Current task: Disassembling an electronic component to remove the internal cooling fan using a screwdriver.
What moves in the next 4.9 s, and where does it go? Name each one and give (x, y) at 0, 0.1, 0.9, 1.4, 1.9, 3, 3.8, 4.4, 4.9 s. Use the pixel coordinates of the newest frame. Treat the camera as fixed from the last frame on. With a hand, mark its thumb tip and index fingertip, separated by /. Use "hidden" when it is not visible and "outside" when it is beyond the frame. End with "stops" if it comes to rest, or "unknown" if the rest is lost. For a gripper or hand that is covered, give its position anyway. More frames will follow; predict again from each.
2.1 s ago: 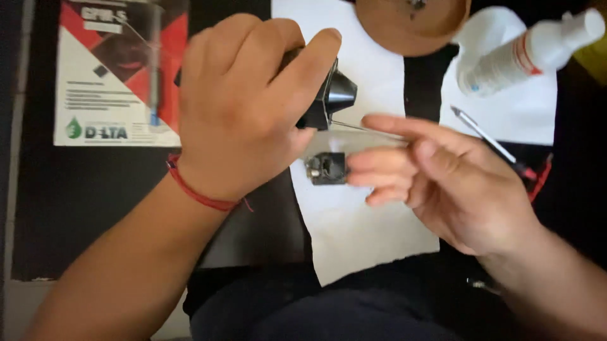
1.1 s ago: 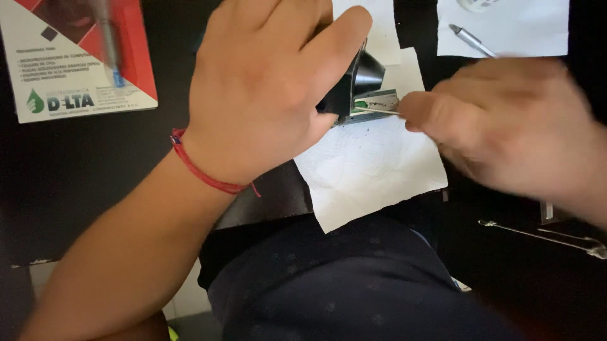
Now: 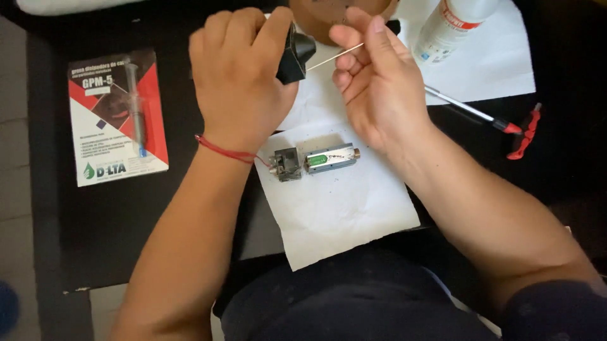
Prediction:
dark rectangular metal housing: (287, 64) (286, 63) (277, 75) (282, 78) (285, 73) (287, 74) (288, 73) (293, 74) (290, 70)
thin silver hex key: (346, 52) (345, 53) (332, 69) (337, 69) (342, 66) (351, 57) (354, 54) (358, 53) (352, 48)
black cone nozzle cap: (303, 47) (303, 46) (293, 59) (298, 60) (301, 53) (302, 53) (303, 51) (309, 51) (303, 49)
left hand: (268, 59)/(281, 21) (265, 63)/(280, 23) (253, 84)/(262, 33) (261, 83)/(269, 24) (258, 83)/(272, 30) (274, 77)/(274, 52) (278, 64)/(277, 47) (279, 76)/(278, 43) (269, 74)/(270, 49)
right hand: (376, 17)/(354, 13) (370, 26)/(355, 18) (348, 57)/(339, 54) (335, 60)/(344, 64) (340, 60)/(349, 66) (340, 60)/(345, 53) (346, 62)/(363, 28) (343, 56)/(353, 35) (333, 55)/outside

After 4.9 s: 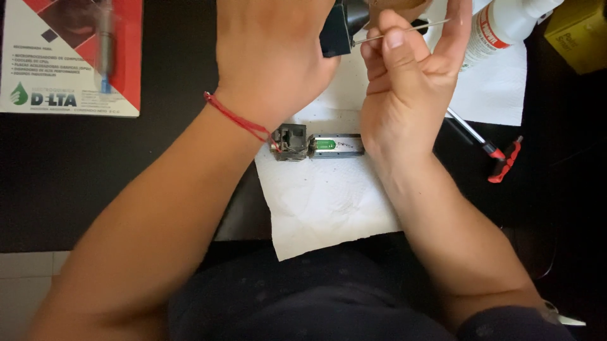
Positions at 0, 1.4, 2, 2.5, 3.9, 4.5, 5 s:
dark rectangular metal housing: (333, 34) (330, 40) (330, 45) stops
thin silver hex key: (403, 30) (364, 45) (355, 47) (361, 49) (359, 52) (361, 49) (356, 53)
black cone nozzle cap: (357, 13) (351, 23) (349, 31) stops
left hand: (305, 32)/(321, 1) (296, 46)/(311, 31) stops
right hand: (391, 30)/outside (349, 43)/(358, 68) (355, 51)/(349, 60) (349, 46)/(351, 67) (343, 45)/(342, 67) (341, 49)/(342, 58) (348, 45)/(342, 58)

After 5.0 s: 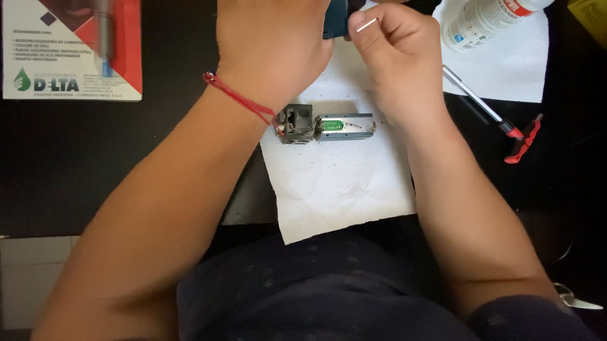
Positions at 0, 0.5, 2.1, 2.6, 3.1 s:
dark rectangular metal housing: (335, 20) (336, 20) hidden hidden (311, 7)
thin silver hex key: (366, 25) (371, 22) (337, 112) (339, 112) hidden
black cone nozzle cap: (355, 5) (356, 6) hidden hidden outside
right hand: (358, 16)/(351, 31) (364, 20)/(355, 38) (338, 113)/(319, 120) (345, 109)/(332, 120) (345, 111)/(325, 115)

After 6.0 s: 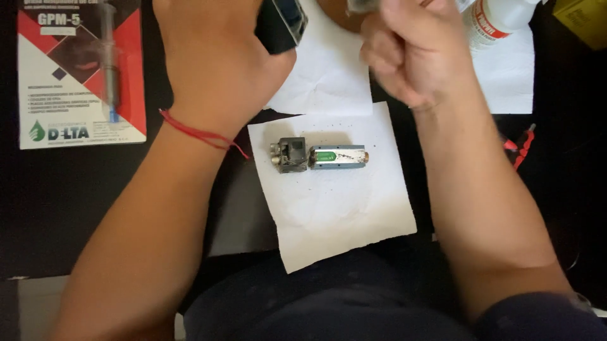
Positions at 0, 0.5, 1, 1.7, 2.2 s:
dark rectangular metal housing: (278, 24) outside (231, 30) (303, 37) (329, 11)
thin silver hex key: hidden hidden hidden (359, 113) (387, 58)
left hand: (270, 36)/(264, 10) (258, 8)/outside outside outside outside

